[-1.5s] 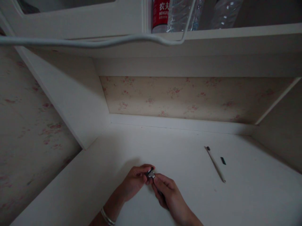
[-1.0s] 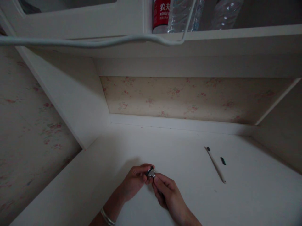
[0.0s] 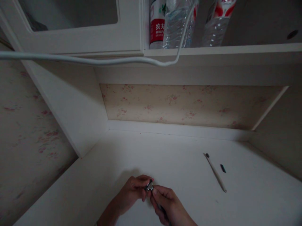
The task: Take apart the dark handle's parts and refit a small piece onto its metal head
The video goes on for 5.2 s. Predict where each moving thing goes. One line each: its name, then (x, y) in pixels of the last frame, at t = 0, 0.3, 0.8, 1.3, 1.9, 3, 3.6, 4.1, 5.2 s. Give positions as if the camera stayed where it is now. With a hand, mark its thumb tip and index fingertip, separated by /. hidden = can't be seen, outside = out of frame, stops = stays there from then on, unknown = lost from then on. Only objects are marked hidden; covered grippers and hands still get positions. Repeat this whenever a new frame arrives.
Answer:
small dark razor cartridge: (149, 185) (149, 186) (149, 184) (148, 184) (149, 183) hidden (148, 179) (146, 173) (147, 177)
left hand: (148, 190)/(150, 196) (145, 193)/(151, 186) (144, 193)/(149, 182) stops
right hand: (153, 187)/(150, 202) (153, 189)/(146, 203) (154, 188)/(149, 201) (153, 188)/(148, 202) (154, 186)/(149, 200) (152, 186)/(149, 202) (154, 183)/(151, 199) (153, 184)/(150, 197) (153, 184)/(150, 194)

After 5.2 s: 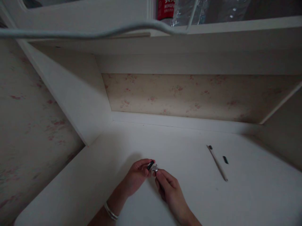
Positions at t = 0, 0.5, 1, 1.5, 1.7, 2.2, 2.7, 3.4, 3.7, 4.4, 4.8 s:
dark razor handle with metal head: (160, 185) (161, 186) (161, 186) (161, 186) (161, 187) (161, 186) (160, 187) (160, 188) (161, 189) stops
small dark razor cartridge: (151, 165) (151, 166) (152, 167) (152, 167) (151, 167) (151, 166) (151, 167) (151, 171) stops
left hand: (147, 171)/(149, 161) (149, 175)/(152, 163) (149, 175)/(154, 164) (150, 175)/(154, 164) (150, 176)/(154, 165) (147, 172)/(152, 162) (150, 175)/(153, 163) (152, 179)/(155, 172) (149, 178)/(153, 170) (152, 179)/(156, 178) (149, 178)/(154, 170)
right hand: (157, 171)/(154, 180) (157, 172)/(154, 182) (157, 173)/(154, 183) (157, 173)/(154, 184) (156, 174)/(154, 186) (157, 173)/(154, 184) (156, 173)/(156, 187) (156, 173)/(156, 188) (155, 173)/(153, 185) (156, 175)/(151, 189) (158, 172)/(151, 185)

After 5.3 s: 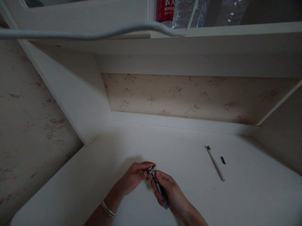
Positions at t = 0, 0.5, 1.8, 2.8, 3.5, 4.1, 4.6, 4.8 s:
small dark razor cartridge: (150, 169) (151, 168) (150, 167) (151, 166) (153, 165) (150, 163) stops
left hand: (147, 173)/(153, 166) (148, 173)/(153, 164) (147, 172)/(153, 164) (149, 171)/(153, 163) (151, 170)/(155, 162) (148, 167)/(152, 160) (146, 164)/(151, 159) (147, 167)/(151, 161)

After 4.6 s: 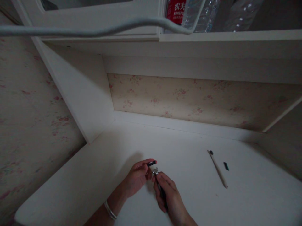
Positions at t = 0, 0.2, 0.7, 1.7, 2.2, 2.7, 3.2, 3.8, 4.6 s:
dark razor handle with metal head: (160, 188) (159, 188) (159, 188) (159, 188) (159, 188) (159, 194) (158, 192) (159, 182) (156, 185)
small dark razor cartridge: (151, 164) (152, 165) (153, 168) (153, 168) (153, 168) (152, 171) (152, 170) (151, 166) (151, 165)
left hand: (147, 166)/(152, 160) (148, 169)/(153, 162) (149, 171)/(155, 164) (149, 170)/(153, 165) (149, 173)/(153, 166) (148, 175)/(153, 170) (149, 174)/(153, 168) (149, 171)/(153, 163) (150, 167)/(151, 165)
right hand: (158, 174)/(153, 183) (156, 174)/(153, 184) (157, 173)/(153, 183) (156, 173)/(154, 184) (156, 173)/(154, 183) (155, 174)/(152, 185) (156, 174)/(152, 187) (154, 176)/(151, 173) (150, 177)/(147, 176)

